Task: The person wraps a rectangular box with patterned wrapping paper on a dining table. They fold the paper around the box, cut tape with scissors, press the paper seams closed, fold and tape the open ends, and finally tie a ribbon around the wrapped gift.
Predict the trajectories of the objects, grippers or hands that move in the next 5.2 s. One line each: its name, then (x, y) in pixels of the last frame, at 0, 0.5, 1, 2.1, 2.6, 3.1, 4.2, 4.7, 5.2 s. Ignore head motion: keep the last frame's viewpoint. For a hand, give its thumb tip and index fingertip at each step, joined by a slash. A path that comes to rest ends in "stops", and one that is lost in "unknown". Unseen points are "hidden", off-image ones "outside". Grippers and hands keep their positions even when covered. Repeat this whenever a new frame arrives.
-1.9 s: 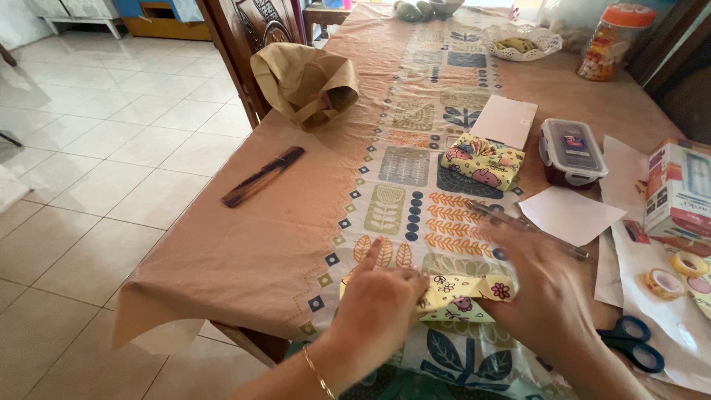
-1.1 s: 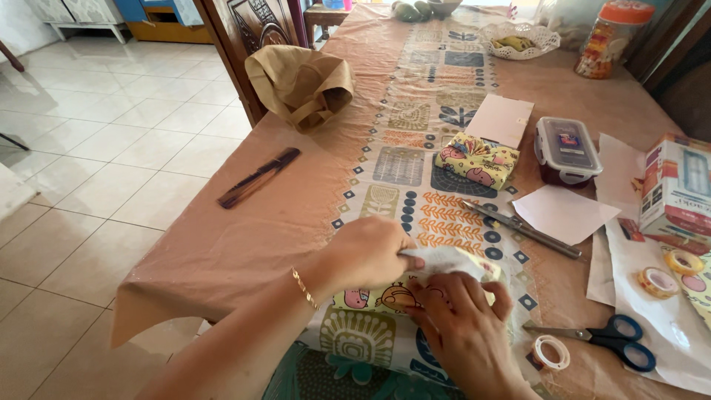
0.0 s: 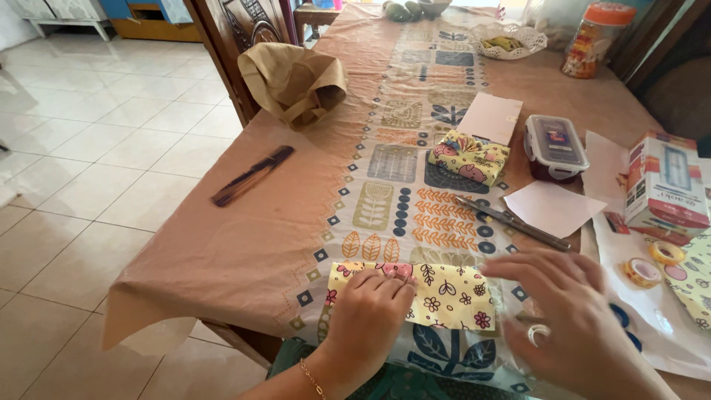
long box in yellow patterned wrapping paper: (413, 294) (403, 291) (410, 294) (418, 271) (415, 256) (416, 254) (403, 273) (407, 271) (409, 273)
left hand: (409, 297)/(409, 294) (361, 305)/(369, 296) (397, 302)/(407, 268) (402, 273)/(400, 254) (391, 252)/(411, 239) (400, 265)/(402, 244) (367, 261)/(360, 245) (357, 269)/(373, 236) (345, 230)/(348, 228)
right hand: (504, 321)/(494, 271) (438, 316)/(421, 281) (437, 316)/(422, 277) (428, 300)/(416, 247) (443, 274)/(424, 237) (416, 282)/(414, 240) (429, 295)/(421, 264) stops

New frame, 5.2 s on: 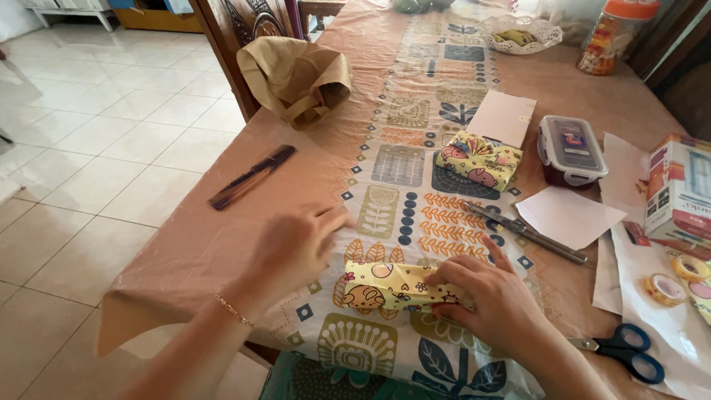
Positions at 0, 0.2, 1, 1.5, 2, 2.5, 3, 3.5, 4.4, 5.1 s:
long box in yellow patterned wrapping paper: (413, 287) (423, 288) (431, 293) (427, 290) (423, 286) stops
clear tape roll with white core: hidden hidden (555, 366) (555, 366) (557, 368) (568, 385) (572, 380) (554, 362) stops
blue-handled scissors: (617, 350) (617, 350) (617, 350) (617, 350) (617, 350) (617, 350) (617, 350) (650, 347) (639, 373) (619, 343)
left hand: (346, 239)/(349, 237) (417, 287)/(423, 254) (411, 309)/(430, 275) (421, 306)/(433, 281) (481, 347)/(480, 337) (549, 370)/(552, 364) (554, 358)/(551, 352) (540, 343)/(540, 338) (544, 348)/(543, 341) (495, 331)/(480, 321)
right hand: (436, 310)/(428, 280) (436, 311)/(430, 280) (538, 279)/(541, 296) (555, 320)/(577, 328) (555, 397)/(564, 376) outside/(580, 397) (567, 388)/(582, 375) (640, 367)/(639, 343) outside/(685, 393) (498, 361)/(516, 321)

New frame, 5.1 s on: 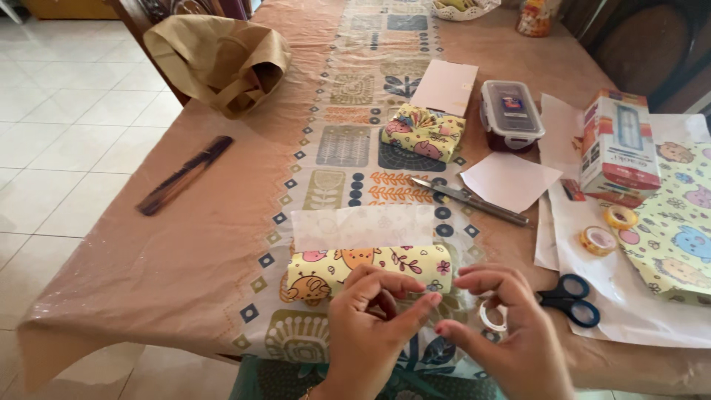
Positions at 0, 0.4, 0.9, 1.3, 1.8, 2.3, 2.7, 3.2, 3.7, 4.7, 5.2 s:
long box in yellow patterned wrapping paper: (367, 264) (367, 264) (367, 264) (367, 265) (372, 265) (370, 274) (371, 263) (378, 260) (377, 262) (365, 272) (383, 269)
left hand: (435, 301)/(421, 293) (411, 308)/(394, 297) (365, 223)/(348, 181) (362, 232)/(364, 237) (367, 291)/(368, 256) (381, 317)/(371, 271) (387, 322)/(375, 267) (387, 325)/(372, 265) (389, 333)/(372, 263) (394, 353)/(368, 269) (383, 327)/(379, 271)
right hand: (443, 328)/(458, 288) (422, 321)/(422, 306) (395, 278)/(405, 237) (369, 283)/(389, 233) (386, 280)/(402, 223) (399, 260)/(408, 212) (420, 243)/(407, 252) (412, 245)/(402, 251) (407, 245)/(399, 253) (420, 257)/(442, 274) (423, 308)/(417, 247)

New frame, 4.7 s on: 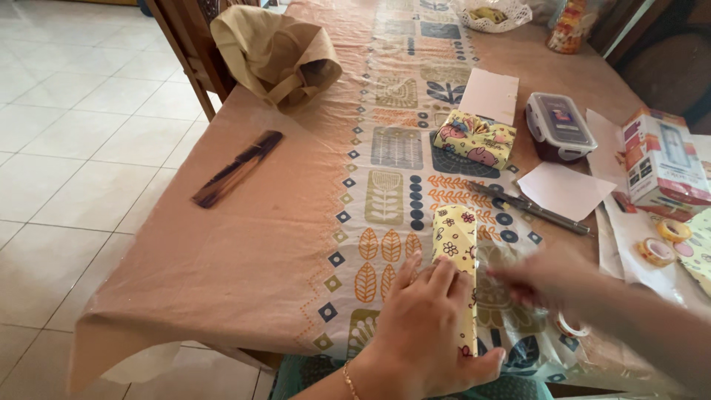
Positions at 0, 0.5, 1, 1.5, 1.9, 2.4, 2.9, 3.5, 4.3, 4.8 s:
long box in yellow patterned wrapping paper: (457, 278) (469, 275) (502, 287) (489, 285) stops
clear tape roll with white core: (571, 323) (571, 323) (571, 323) (577, 325) (573, 325) (577, 342) (581, 343) (579, 333) stops
blue-handled scissors: (633, 307) (633, 307) (633, 307) (633, 307) (633, 307) (633, 307) (633, 307) (634, 309) (669, 334) (629, 307)
left hand: (499, 360)/(459, 275) (490, 334)/(474, 277) (517, 327)/(498, 259) (580, 346)/(582, 298) (546, 319)/(557, 290) (579, 324)/(588, 320) (583, 315)/(576, 313) (581, 307)/(572, 304) (579, 301)/(572, 298) (574, 299)/(574, 294)
right hand: (485, 264)/(507, 281) (498, 315)/(494, 253) (502, 322)/(504, 269) (581, 337)/(603, 321) (595, 344)/(596, 329) (595, 361)/(603, 351) (587, 358)/(604, 334) (663, 326)/(658, 296) outside (650, 320)/(635, 295)

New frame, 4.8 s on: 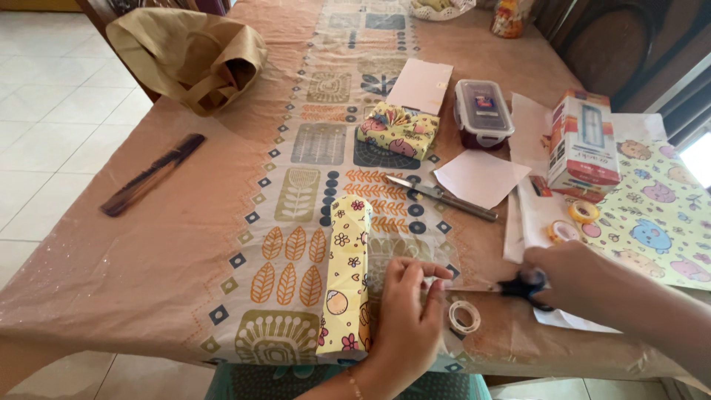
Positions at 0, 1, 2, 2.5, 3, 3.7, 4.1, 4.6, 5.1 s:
long box in yellow patterned wrapping paper: (347, 278) (347, 278) (346, 272) (349, 273) (349, 274) (351, 276) (353, 276) (352, 276) (343, 262)
clear tape roll with white core: (463, 318) (463, 318) (463, 318) (463, 318) (463, 318) (463, 318) (463, 318) (442, 353) (455, 314)
left hand: (441, 284)/(443, 280) (357, 335)/(358, 298) (348, 328)/(351, 289) (345, 334)/(346, 291) (348, 337)/(347, 293) (348, 340)/(349, 291) (351, 335)/(348, 283) (366, 299)/(337, 247) (416, 302)/(426, 281)
right hand: (534, 301)/(525, 277) (438, 306)/(440, 296) (387, 268)/(382, 278) (367, 271)/(378, 282) (361, 276)/(376, 284) (384, 277)/(383, 292) (380, 293)/(389, 287) (425, 340)/(415, 322) (455, 329)/(458, 315)

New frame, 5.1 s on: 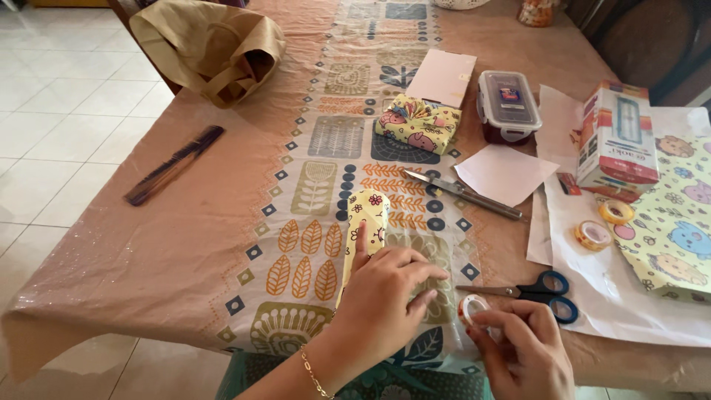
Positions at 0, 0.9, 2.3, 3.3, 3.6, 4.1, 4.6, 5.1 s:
long box in yellow patterned wrapping paper: (360, 256) (362, 256) (361, 262) (365, 262) (365, 262) (365, 270) (367, 276) (373, 280)
clear tape roll with white core: (474, 312) (461, 323) (475, 290) (475, 290) (475, 290) (475, 290) (475, 290) hidden
blue-handled scissors: (531, 294) (531, 294) (557, 309) (538, 267) stops
left hand: (434, 299)/(445, 278) (458, 307)/(454, 300) (459, 278)/(450, 276) (405, 259)/(386, 249) (391, 264)/(377, 247) (367, 234)/(377, 215) (389, 253)/(380, 215) (391, 251)/(376, 215)
right hand: (474, 328)/(477, 314) (461, 341)/(472, 330) (586, 340)/(624, 314) (423, 290)/(431, 248) (400, 271)/(399, 262) (422, 208)/(411, 216) (398, 214)/(395, 225) (389, 217)/(391, 227)

